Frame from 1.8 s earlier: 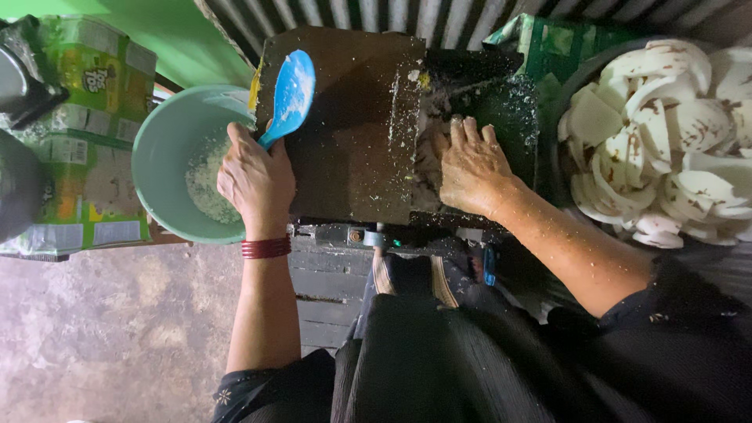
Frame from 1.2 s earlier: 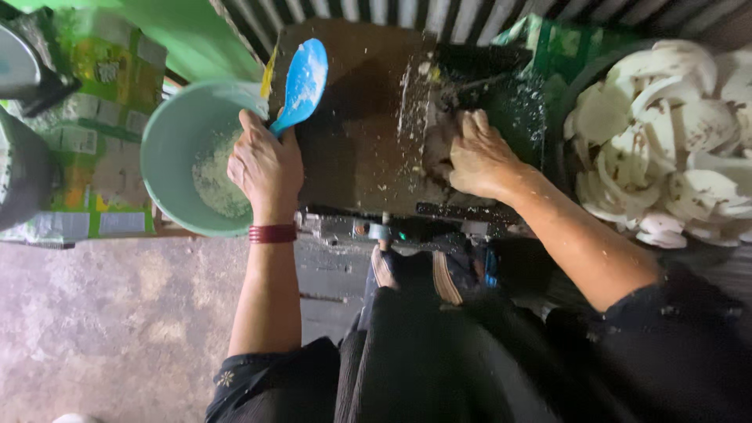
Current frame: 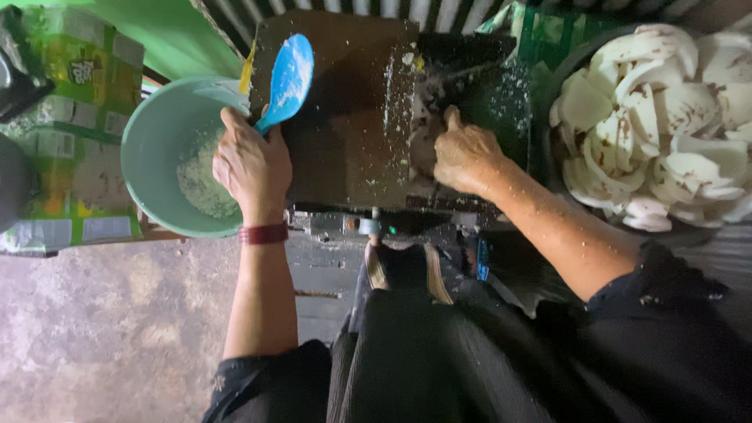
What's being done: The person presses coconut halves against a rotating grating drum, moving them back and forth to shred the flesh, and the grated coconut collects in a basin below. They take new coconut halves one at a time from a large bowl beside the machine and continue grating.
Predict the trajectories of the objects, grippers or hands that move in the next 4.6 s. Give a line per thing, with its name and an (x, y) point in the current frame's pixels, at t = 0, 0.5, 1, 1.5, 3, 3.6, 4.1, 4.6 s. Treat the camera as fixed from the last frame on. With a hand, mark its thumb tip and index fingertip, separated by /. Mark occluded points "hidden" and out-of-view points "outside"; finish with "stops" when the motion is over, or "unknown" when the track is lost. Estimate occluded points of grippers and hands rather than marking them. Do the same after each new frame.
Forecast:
partly grated coconut piece: (425, 147) (425, 146) (425, 146) (424, 147) (427, 154) (426, 153) (426, 148) (428, 122)
right hand: (447, 162)/(453, 149) (447, 166)/(453, 124) (447, 164)/(454, 154) (449, 165)/(447, 158) (453, 174)/(451, 149) (451, 156)/(451, 157) (438, 147)/(441, 151) (449, 123)/(448, 125)

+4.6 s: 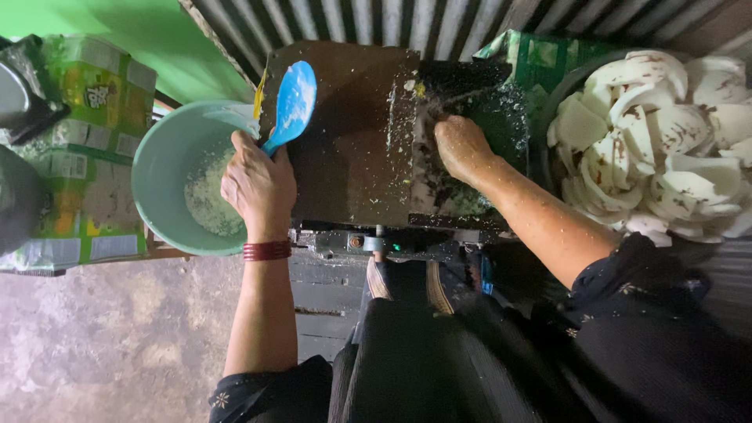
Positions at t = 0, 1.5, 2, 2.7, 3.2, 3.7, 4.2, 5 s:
blue plastic spoon: (294, 106) (255, 120) (264, 112) (285, 99) (289, 108) stops
brown-speckled white coconut half: (685, 192) (682, 195) (727, 134) (447, 145) (435, 149) (435, 154) (430, 158) (432, 161)
left hand: (279, 138)/(253, 146) (252, 160)/(230, 166) (260, 148)/(230, 154) (275, 135)/(249, 143) (277, 141)/(249, 146) stops
right hand: (448, 142)/(448, 144) (685, 205)/(699, 190) outside (440, 167)/(453, 108) (443, 169)/(439, 120) (454, 179)/(449, 127) (435, 180)/(429, 127) (451, 181)/(456, 175)

